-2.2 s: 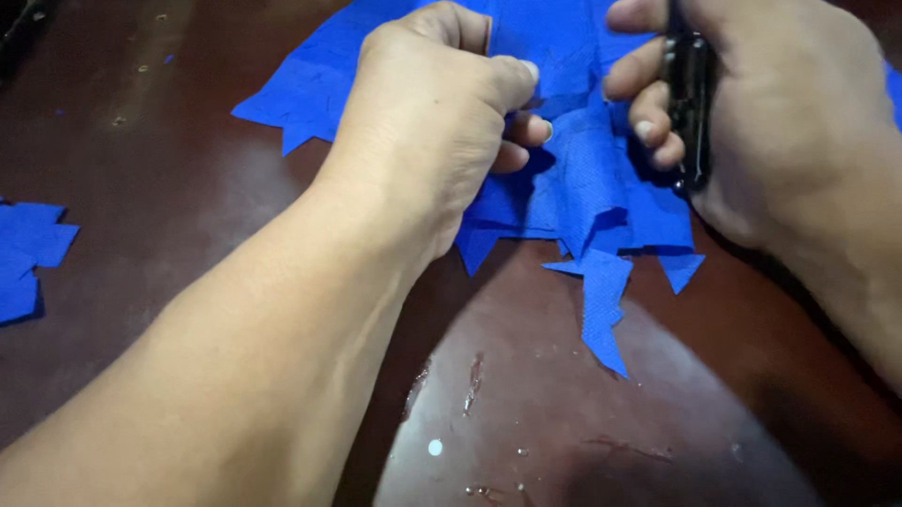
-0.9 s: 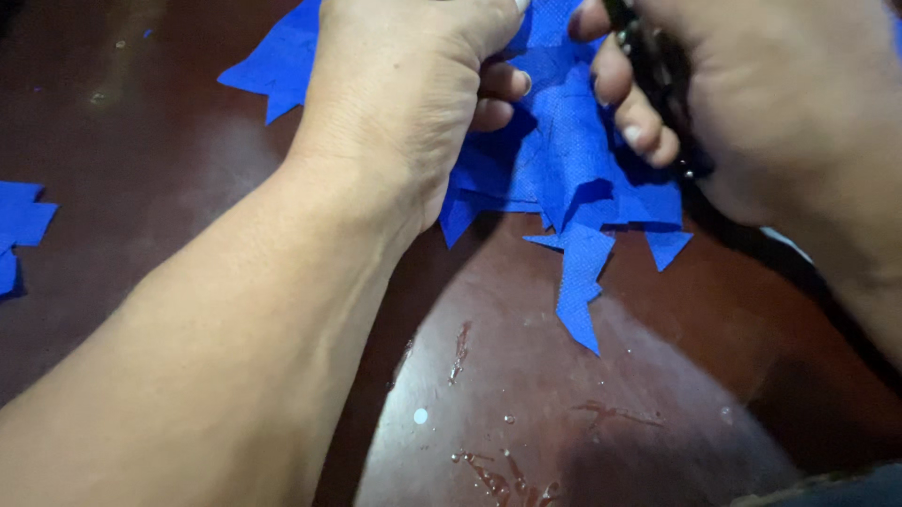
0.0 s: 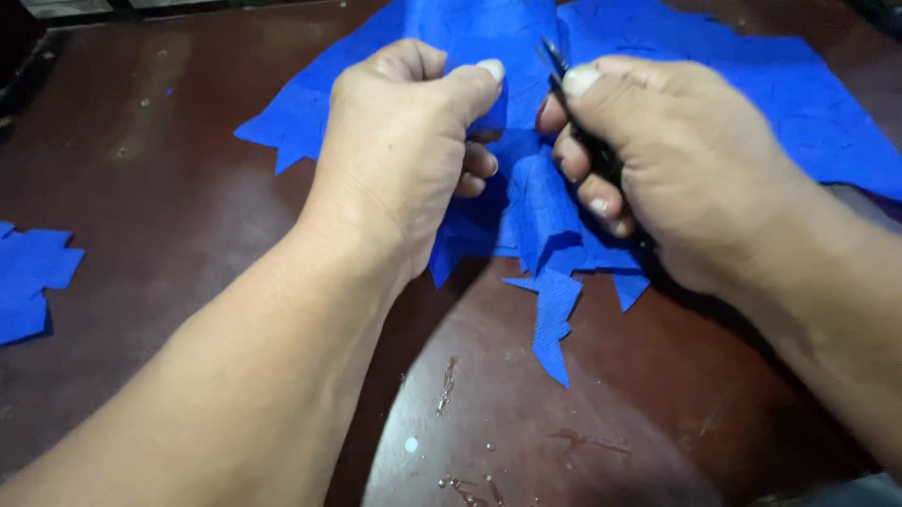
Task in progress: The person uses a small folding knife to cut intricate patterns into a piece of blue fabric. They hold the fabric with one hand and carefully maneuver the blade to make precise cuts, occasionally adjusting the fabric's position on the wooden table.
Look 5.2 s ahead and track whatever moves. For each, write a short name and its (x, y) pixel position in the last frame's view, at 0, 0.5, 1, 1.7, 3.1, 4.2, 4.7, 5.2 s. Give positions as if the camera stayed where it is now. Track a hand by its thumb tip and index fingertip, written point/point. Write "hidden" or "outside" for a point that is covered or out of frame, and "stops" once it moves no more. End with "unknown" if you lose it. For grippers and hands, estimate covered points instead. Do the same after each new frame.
black thread snips: (592, 138) (599, 141) (608, 131) (617, 148) (589, 151) (581, 120) (629, 128) (634, 101)
small blue fabric piece: (496, 82) (500, 81) (519, 89) (510, 80) (504, 87) (520, 88) (505, 82) (530, 110)
left hand: (496, 69)/(463, 99) (498, 69)/(464, 98) (512, 86)/(481, 104) (504, 69)/(500, 81) (497, 79)/(476, 87) (524, 87)/(494, 100) (498, 101)/(514, 85) (525, 83)/(494, 55)
right hand: (569, 69)/(548, 121) (573, 69)/(551, 117) (589, 56)/(564, 106) (602, 72)/(560, 104) (574, 88)/(542, 134) (572, 83)/(577, 156) (637, 24)/(570, 92) (566, 126)/(580, 91)

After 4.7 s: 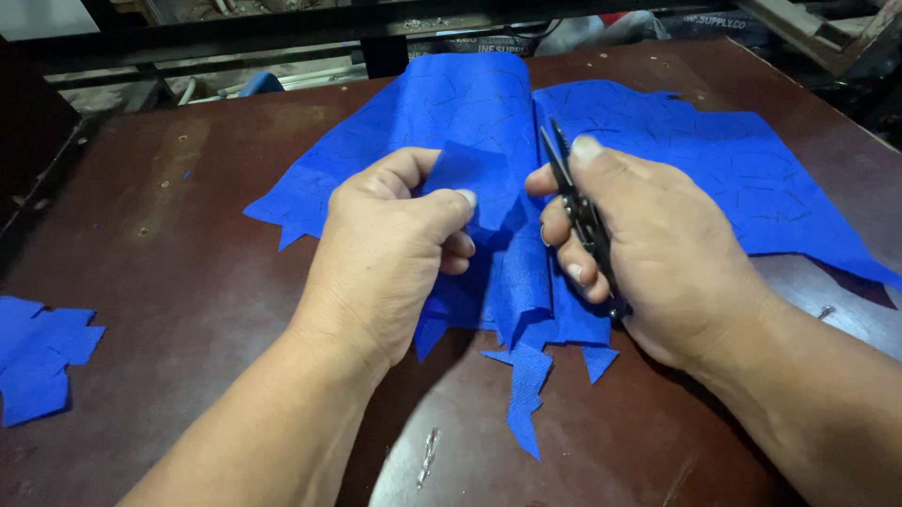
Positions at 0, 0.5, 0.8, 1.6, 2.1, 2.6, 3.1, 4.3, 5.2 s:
black thread snips: (584, 220) (589, 194) (595, 193) (567, 236) (549, 236) (561, 239) (547, 238) (558, 236) (546, 223)
small blue fabric piece: (474, 183) (497, 203) (496, 195) (474, 169) (462, 161) (462, 158) (465, 165) (467, 162) (474, 174)
left hand: (467, 199)/(482, 184) (488, 188)/(465, 158) (503, 210)/(467, 153) (452, 167)/(443, 157) (443, 153)/(429, 166) (445, 160)/(428, 167) (453, 171)/(435, 170) (455, 180)/(443, 154) (465, 187)/(455, 163)
right hand: (582, 138)/(533, 186) (530, 215)/(542, 183) (529, 209)/(549, 180) (545, 174)/(512, 207) (528, 179)/(500, 221) (545, 169)/(503, 209) (528, 178)/(500, 222) (537, 174)/(508, 216) (530, 179)/(512, 223)

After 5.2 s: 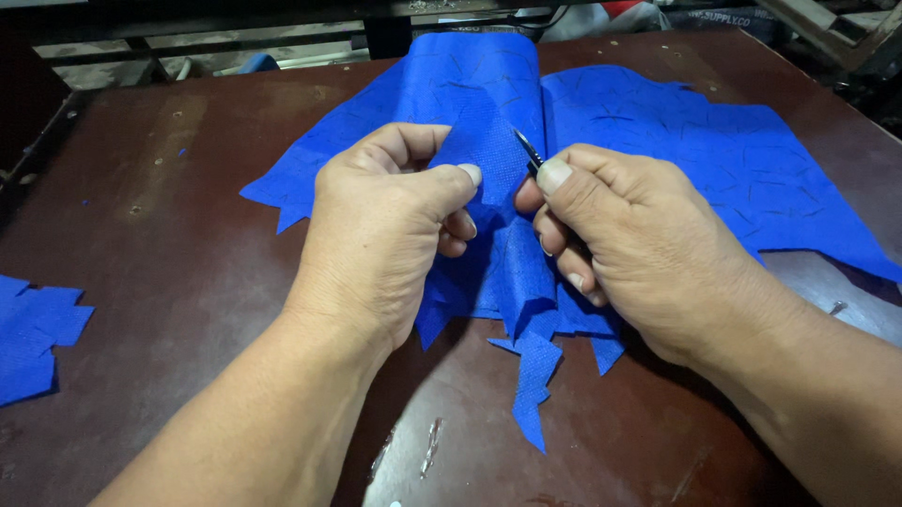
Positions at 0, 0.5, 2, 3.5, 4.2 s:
black thread snips: (558, 208) (559, 214) (563, 209) (627, 178) (550, 224)
small blue fabric piece: (485, 155) (492, 161) (507, 175) (515, 176) (470, 123)
left hand: (475, 168)/(464, 144) (479, 181)/(481, 159) (503, 198)/(493, 163) (515, 195)/(490, 142) (450, 143)/(434, 150)
right hand: (543, 162)/(523, 208) (542, 164)/(524, 211) (544, 160)/(551, 227) (563, 178)/(581, 153) (532, 181)/(495, 220)

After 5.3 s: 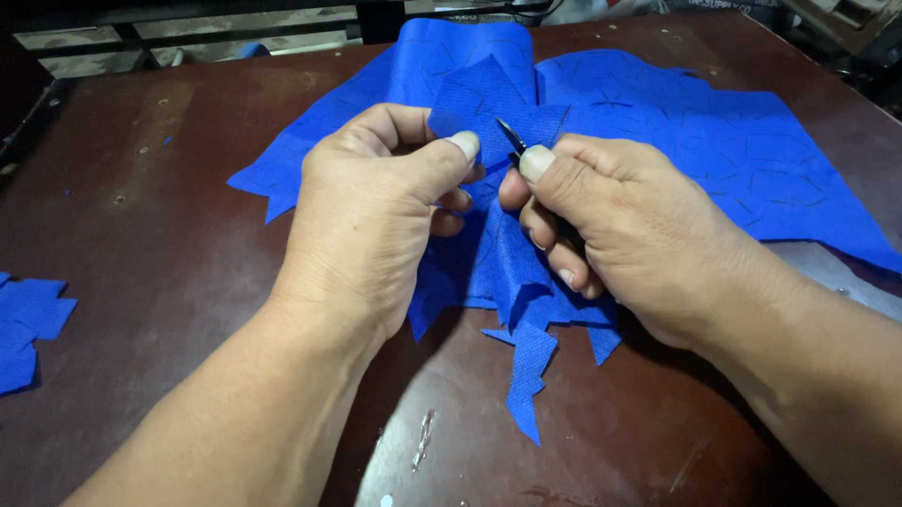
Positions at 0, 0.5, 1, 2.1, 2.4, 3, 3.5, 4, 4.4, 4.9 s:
small blue fabric piece: (490, 113) (489, 110) (490, 111) (485, 114) (456, 113) (473, 127) (477, 119) stops
left hand: (473, 137)/(455, 138) (475, 135)/(450, 141) (473, 137)/(452, 143) (471, 142)/(457, 152) (442, 138)/(435, 142) (450, 129)/(447, 126) (454, 124)/(450, 127) (466, 133)/(455, 131) (468, 138)/(460, 135) (471, 137)/(450, 143)
right hand: (526, 150)/(504, 201) (528, 150)/(503, 199) (524, 153)/(507, 201) (519, 153)/(510, 208) (538, 149)/(502, 206) (519, 167)/(486, 219) (515, 160)/(494, 217) (507, 168)/(502, 220) (506, 171)/(502, 220) (518, 157)/(501, 215)

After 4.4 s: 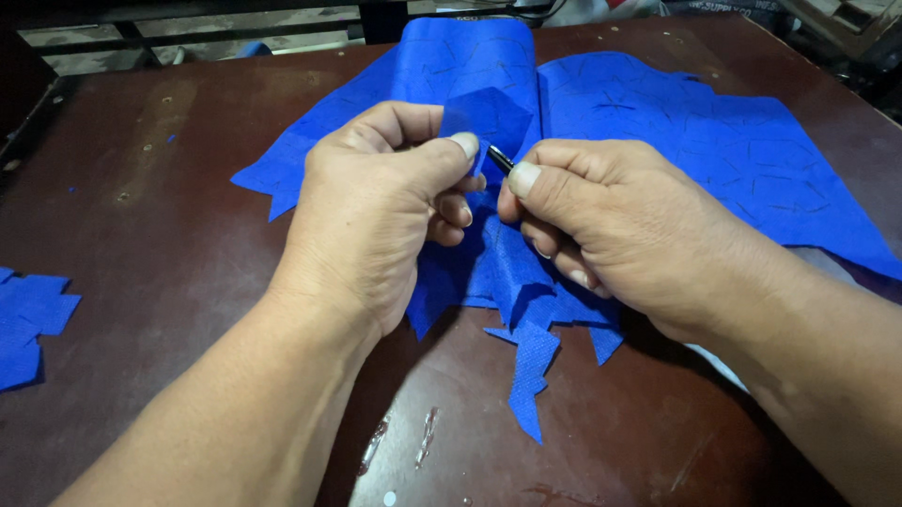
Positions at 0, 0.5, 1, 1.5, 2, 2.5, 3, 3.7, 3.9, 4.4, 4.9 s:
black thread snips: (543, 211) (555, 217) (555, 211) (561, 219) (557, 215) (552, 213) (566, 215) (567, 221) (569, 219) (554, 224) (549, 219)
small blue fabric piece: (488, 125) (488, 122) (483, 118) (492, 120) (495, 124) (494, 125) (472, 116) (475, 140) (480, 143) (484, 125) (486, 123)
left hand: (472, 138)/(465, 134) (476, 137)/(455, 142) (462, 133)/(448, 136) (467, 136)/(460, 133) (472, 138)/(469, 137) (472, 144)/(469, 138) (457, 139)/(434, 125) (468, 142)/(448, 143) (471, 149)/(462, 141) (471, 133)/(455, 138) (472, 135)/(458, 134)
right hand: (510, 170)/(506, 219) (522, 157)/(504, 215) (527, 153)/(504, 211) (528, 151)/(508, 208) (525, 157)/(506, 210) (519, 162)/(509, 215) (535, 147)/(507, 204) (539, 150)/(508, 204) (539, 149)/(511, 202) (523, 162)/(498, 217) (525, 160)/(497, 209)

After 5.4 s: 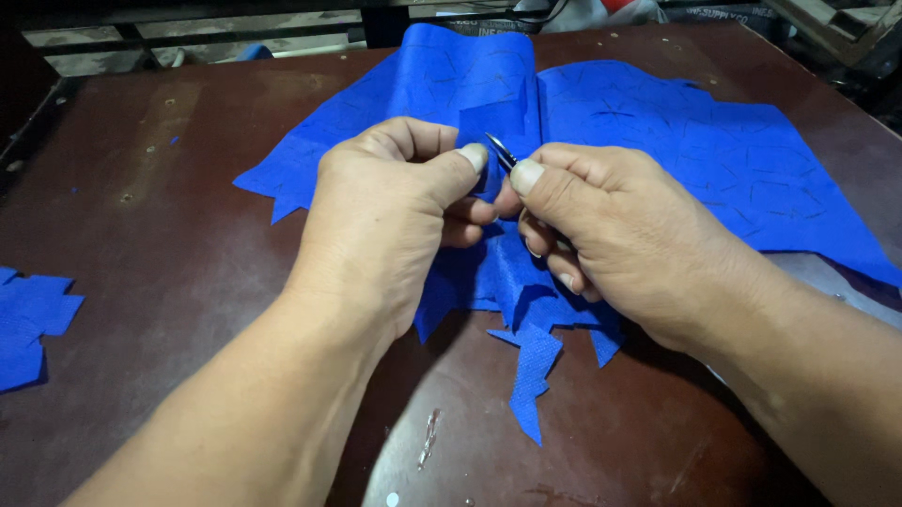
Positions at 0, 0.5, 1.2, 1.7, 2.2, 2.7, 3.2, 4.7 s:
black thread snips: (544, 218) (545, 212) (561, 226) (586, 217) (585, 220) (570, 224) stops
small blue fabric piece: (490, 135) (494, 134) (489, 137) (481, 144) (477, 154) (475, 151) (472, 152) (476, 160)
left hand: (482, 152)/(479, 150) (490, 139)/(476, 156) (461, 137)/(471, 136) (455, 152)/(468, 127) (462, 149)/(458, 146) (471, 143)/(470, 158) (464, 127)/(461, 163) (464, 130)/(461, 174)
right hand: (517, 168)/(505, 219) (517, 163)/(508, 215) (531, 159)/(498, 214) (565, 148)/(513, 196) (561, 152)/(520, 189) (540, 154)/(501, 204) (529, 159)/(501, 212) (533, 160)/(502, 212)

